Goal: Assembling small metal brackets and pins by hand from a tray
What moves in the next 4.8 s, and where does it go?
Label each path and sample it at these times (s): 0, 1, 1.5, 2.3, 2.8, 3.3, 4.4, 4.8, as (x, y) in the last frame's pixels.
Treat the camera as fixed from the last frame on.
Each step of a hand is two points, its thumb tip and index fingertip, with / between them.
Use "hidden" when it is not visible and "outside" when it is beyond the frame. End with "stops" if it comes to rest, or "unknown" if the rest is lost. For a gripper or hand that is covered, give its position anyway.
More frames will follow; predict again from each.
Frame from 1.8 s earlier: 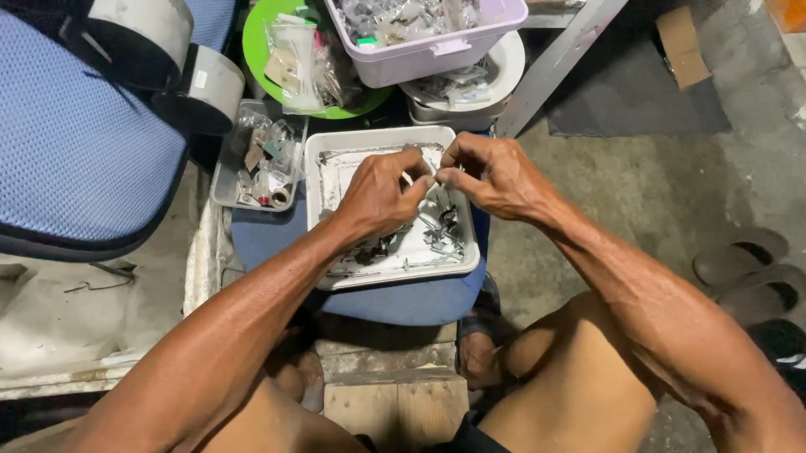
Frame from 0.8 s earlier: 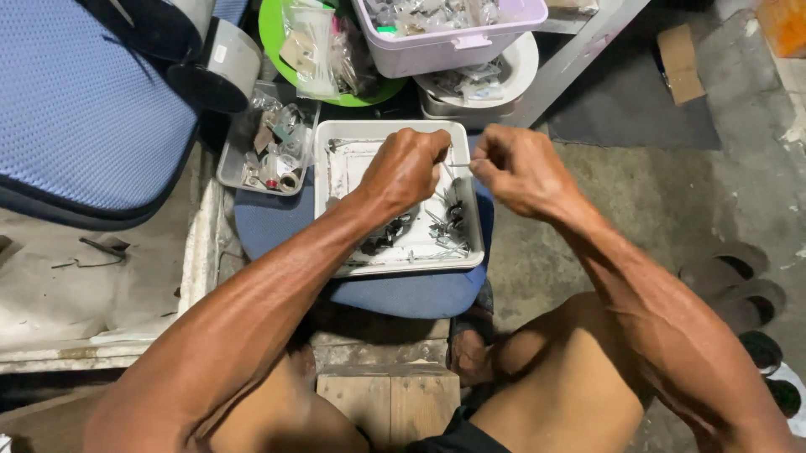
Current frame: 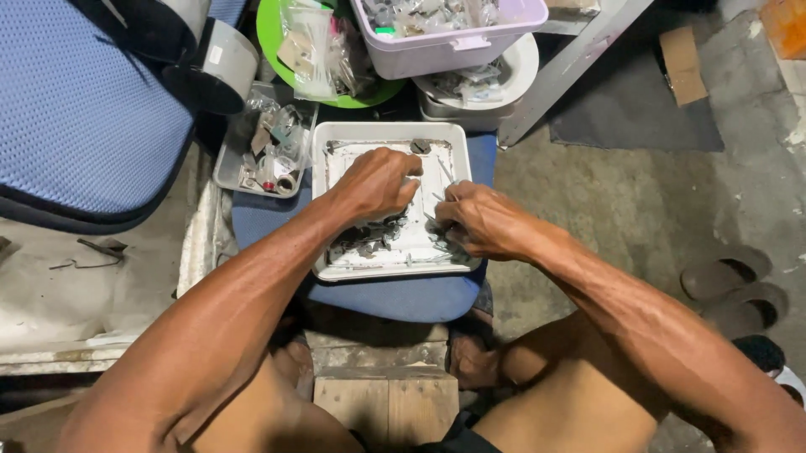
thin metal pin: hidden (437, 197) (445, 181) hidden hidden hidden hidden hidden
thin metal pin: hidden hidden hidden hidden (436, 208) (439, 185) (460, 206) hidden
left hand: (412, 184)/(419, 177) (432, 205)/(433, 206) (435, 173)/(433, 176) (422, 182)/(426, 182) (420, 198)/(432, 187) (421, 184)/(426, 194) (420, 164)/(422, 164) (420, 176)/(423, 170)
right hand: (449, 236)/(450, 231) (444, 201)/(444, 195) (451, 183)/(452, 178) (463, 221)/(463, 214) (452, 211)/(447, 215) (457, 190)/(449, 175) (463, 215)/(470, 210) (450, 227)/(451, 225)

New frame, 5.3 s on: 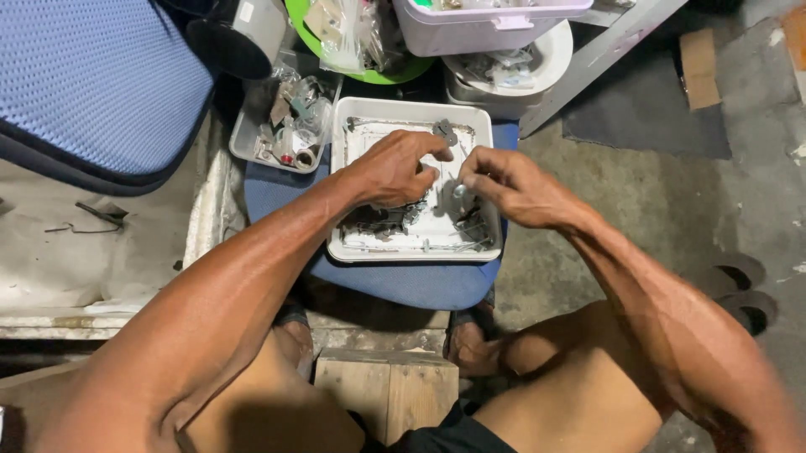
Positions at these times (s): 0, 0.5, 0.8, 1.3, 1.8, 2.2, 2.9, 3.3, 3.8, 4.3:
thin metal pin: (460, 189) (457, 158) (463, 175) (467, 153) (475, 158) hidden hidden hidden hidden hidden
thin metal pin: hidden hidden hidden hidden hidden hidden (462, 184) (471, 166) stops
left hand: (433, 169)/(446, 165) (440, 165)/(438, 172) (446, 169)/(450, 179) (455, 153)/(466, 144) (462, 150)/(462, 149) (439, 132)/(443, 128) (446, 173)/(458, 168) (454, 168)/(458, 179) (455, 179)/(451, 189) (468, 179)/(470, 164)
right hand: (468, 182)/(468, 187) (479, 161)/(473, 145) (476, 177)/(477, 167) (470, 156)/(474, 150) (479, 166)/(483, 161) (481, 237)/(474, 230) (478, 194)/(479, 196) (485, 167)/(480, 154) (465, 176)/(465, 170) (476, 170)/(479, 170)

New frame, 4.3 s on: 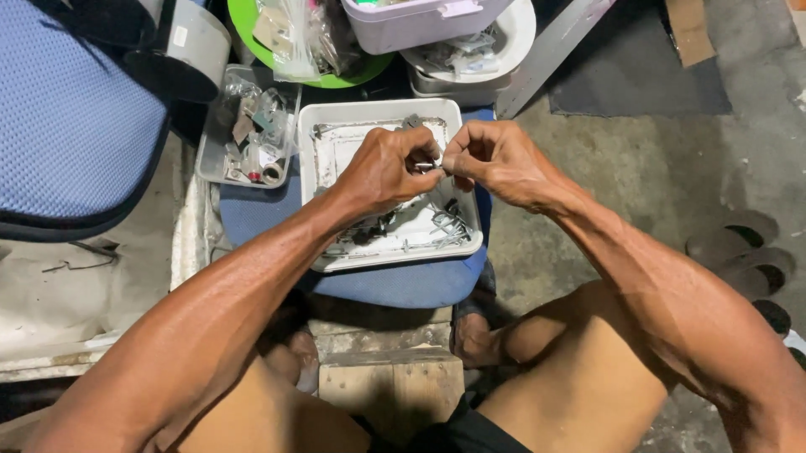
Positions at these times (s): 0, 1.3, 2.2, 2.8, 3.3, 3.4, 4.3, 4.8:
thin metal pin: hidden (432, 203) (432, 171) (442, 159) hidden hidden hidden hidden
left hand: (439, 175)/(439, 159) (405, 166)/(414, 160) (423, 175)/(431, 178) (424, 141)/(415, 140) (395, 115)/(402, 97) (400, 149)/(408, 139) (427, 165)/(426, 177) (424, 171)/(428, 181)
right hand: (442, 166)/(445, 165) (436, 198)/(441, 200) (444, 174)/(436, 163) (446, 165)/(453, 160) (453, 212)/(453, 211) (453, 196)/(454, 195) (462, 160)/(455, 152) (443, 171)/(439, 162)

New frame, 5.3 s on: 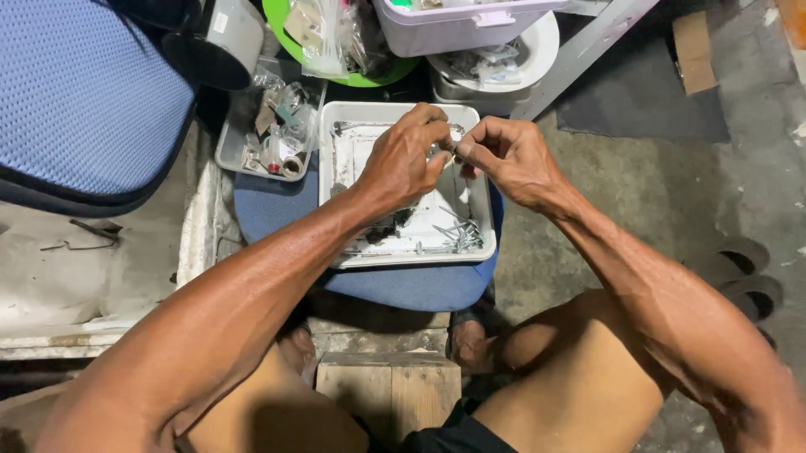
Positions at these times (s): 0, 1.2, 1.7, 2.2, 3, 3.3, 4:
metal pin with round cap: hidden hidden (451, 163) (447, 146) (453, 147) (439, 134) (423, 135)
left hand: (445, 156)/(448, 154) (416, 198)/(413, 192) (450, 158)/(448, 161) (441, 133)/(440, 132) (454, 143)/(450, 143) (439, 135)/(438, 137) (420, 133)/(422, 131)
right hand: (458, 146)/(459, 155) (457, 244)/(463, 246) (470, 172)/(463, 159) (469, 156)/(458, 148) (464, 154)/(466, 123) (480, 156)/(481, 144) (421, 211)/(406, 198)

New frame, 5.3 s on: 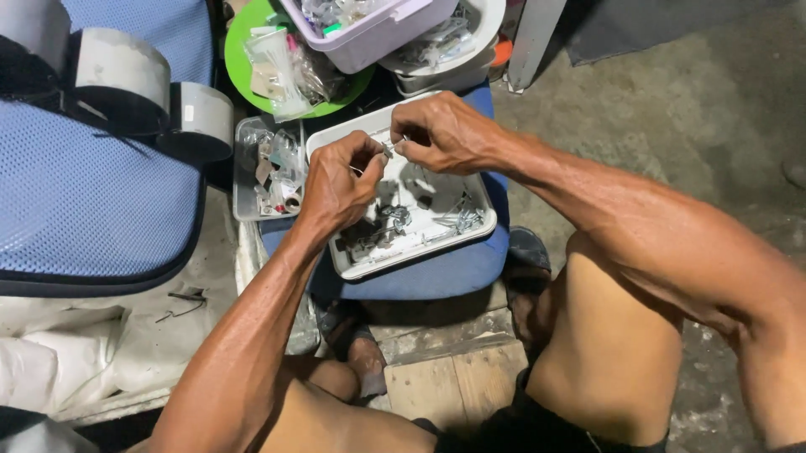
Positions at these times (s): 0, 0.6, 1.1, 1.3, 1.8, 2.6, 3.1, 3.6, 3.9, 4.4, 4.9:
metal pin with round cap: hidden hidden hidden hidden (401, 172) (400, 170) (407, 156) (395, 145) (417, 127) (393, 132) (397, 180)
left hand: (379, 159)/(382, 157) (388, 153)/(384, 155) (393, 210)/(399, 209) (390, 211)/(391, 214) (394, 167)/(402, 170) (407, 183)/(402, 164) (406, 156)/(399, 158) (398, 142)/(389, 143) (419, 129)/(413, 124) (390, 137)/(394, 135) (388, 188)/(394, 185)
right hand: (402, 147)/(406, 147) (438, 149)/(453, 157) (467, 211)/(471, 215) (455, 209)/(457, 210) (414, 173)/(414, 178) (416, 165)/(421, 172) (415, 162)/(409, 152) (463, 211)/(463, 205) (443, 213)/(442, 206) (411, 226)/(396, 219) (414, 169)/(406, 168)

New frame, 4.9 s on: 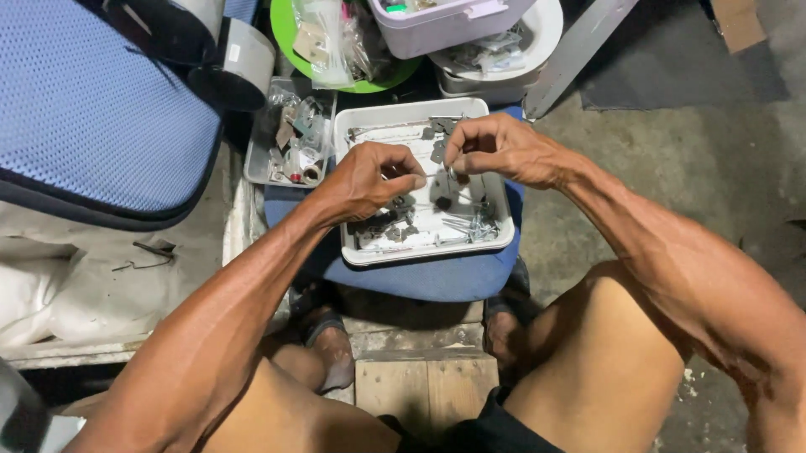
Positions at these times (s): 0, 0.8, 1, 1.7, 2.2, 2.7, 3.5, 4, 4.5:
metal pin with round cap: (427, 176) (427, 148) (441, 150) (433, 151) hidden hidden hidden hidden hidden
metal pin with round cap: hidden hidden hidden hidden hidden (439, 161) (457, 150) (458, 137) (446, 127)
left hand: (417, 183)/(422, 181) (419, 153)/(421, 154) (446, 159)/(440, 147) (431, 152)/(435, 145) (399, 199)/(401, 200) (429, 161)/(439, 153) (448, 150)/(448, 143) (455, 134)/(442, 135) (446, 117)/(441, 117)
right hand: (453, 169)/(445, 166) (448, 151)/(437, 146) (453, 145)/(445, 139) (476, 222)/(488, 221) (465, 205)/(474, 206) (447, 169)/(443, 172) (463, 154)/(460, 159) (464, 144)/(463, 126) (463, 220)/(474, 216)

